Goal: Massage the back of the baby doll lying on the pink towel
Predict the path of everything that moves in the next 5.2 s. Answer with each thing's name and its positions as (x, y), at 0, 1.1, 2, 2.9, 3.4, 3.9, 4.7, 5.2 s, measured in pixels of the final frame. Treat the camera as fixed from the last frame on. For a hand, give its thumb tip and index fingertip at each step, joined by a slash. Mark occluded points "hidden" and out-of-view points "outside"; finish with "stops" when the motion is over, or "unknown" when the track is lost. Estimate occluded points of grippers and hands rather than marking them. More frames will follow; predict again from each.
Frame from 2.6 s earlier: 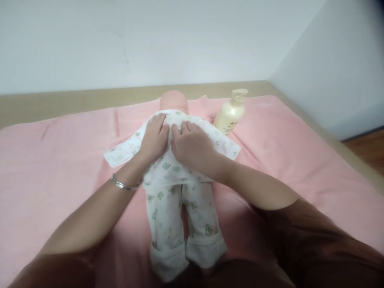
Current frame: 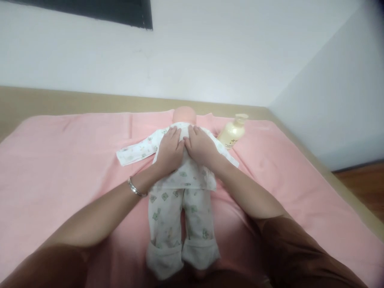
left hand: (181, 141)/(181, 130) (180, 139)/(176, 128) (178, 138)/(176, 130) (176, 135)/(173, 126) (177, 135)/(174, 127) stops
right hand: (186, 137)/(190, 126) (187, 136)/(187, 126) (187, 137)/(187, 131) (182, 142)/(183, 131) unknown

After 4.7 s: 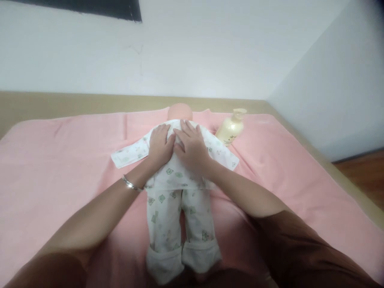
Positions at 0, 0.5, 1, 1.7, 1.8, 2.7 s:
left hand: (172, 134)/(173, 127) (172, 134)/(172, 126) (173, 134)/(172, 126) (213, 106)/(222, 107) (215, 99)/(224, 100) (163, 97)/(181, 99)
right hand: (179, 143)/(173, 131) (177, 141)/(173, 135) (238, 93)/(231, 91) (229, 100)/(226, 115) (230, 101)/(225, 114) (232, 109)/(222, 111)

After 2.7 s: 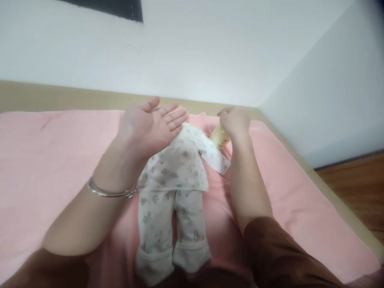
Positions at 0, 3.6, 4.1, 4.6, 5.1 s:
right hand: (226, 115)/(217, 116) (201, 193)/(171, 97) unknown

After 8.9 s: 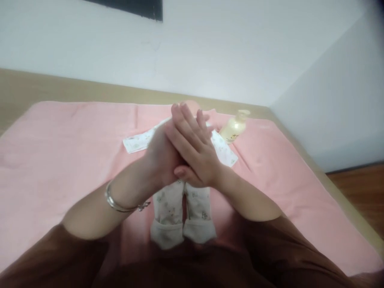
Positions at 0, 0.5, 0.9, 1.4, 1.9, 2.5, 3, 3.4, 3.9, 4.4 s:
baby doll in white patterned pajamas: (183, 184) (183, 184) (183, 169) stops
right hand: (167, 174)/(154, 131) (178, 142)/(161, 129) (185, 133)/(182, 122) (183, 140)/(172, 126) (181, 141)/(179, 126) (181, 139)/(179, 125) (191, 126)/(194, 124) (187, 130)/(190, 124) (185, 133)/(187, 128) (189, 129)/(192, 127)

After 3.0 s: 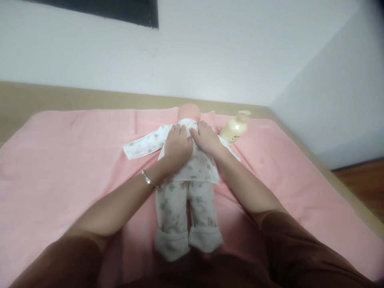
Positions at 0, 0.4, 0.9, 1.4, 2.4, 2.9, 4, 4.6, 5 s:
left hand: (188, 136)/(185, 127) (183, 131)/(184, 130) (181, 129)/(182, 129) (183, 132)/(182, 128) (182, 131)/(180, 125) (179, 128)/(179, 127) (183, 135)/(184, 137) (184, 135)/(183, 127) (180, 128)/(183, 128)
right hand: (192, 129)/(195, 127) (189, 133)/(191, 127) (186, 136)/(189, 131) (190, 132)/(194, 130) (189, 130)/(193, 122) (188, 135)/(190, 130) (190, 128)/(192, 128) (189, 129)/(192, 126) (188, 137)/(190, 135)

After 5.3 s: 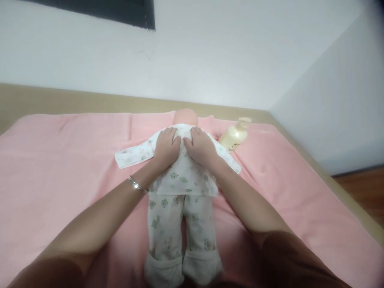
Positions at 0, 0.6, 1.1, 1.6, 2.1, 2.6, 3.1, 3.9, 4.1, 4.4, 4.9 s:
left hand: (177, 137)/(178, 131) (177, 137)/(178, 131) (182, 142)/(184, 144) (183, 146)/(184, 145) (175, 136)/(178, 132) (178, 137)/(182, 135) (187, 149)/(189, 138) (177, 137)/(178, 129) (177, 136)/(181, 131) (175, 136)/(181, 131) (175, 137)/(179, 134)
right hand: (187, 136)/(190, 132) (187, 137)/(189, 133) (188, 138)/(191, 139) (188, 137)/(192, 135) (183, 149)/(181, 138) (188, 141)/(192, 141) (195, 139)/(194, 143) (187, 136)/(189, 131) (188, 137)/(179, 135) (183, 140)/(177, 131) (183, 141)/(177, 132)

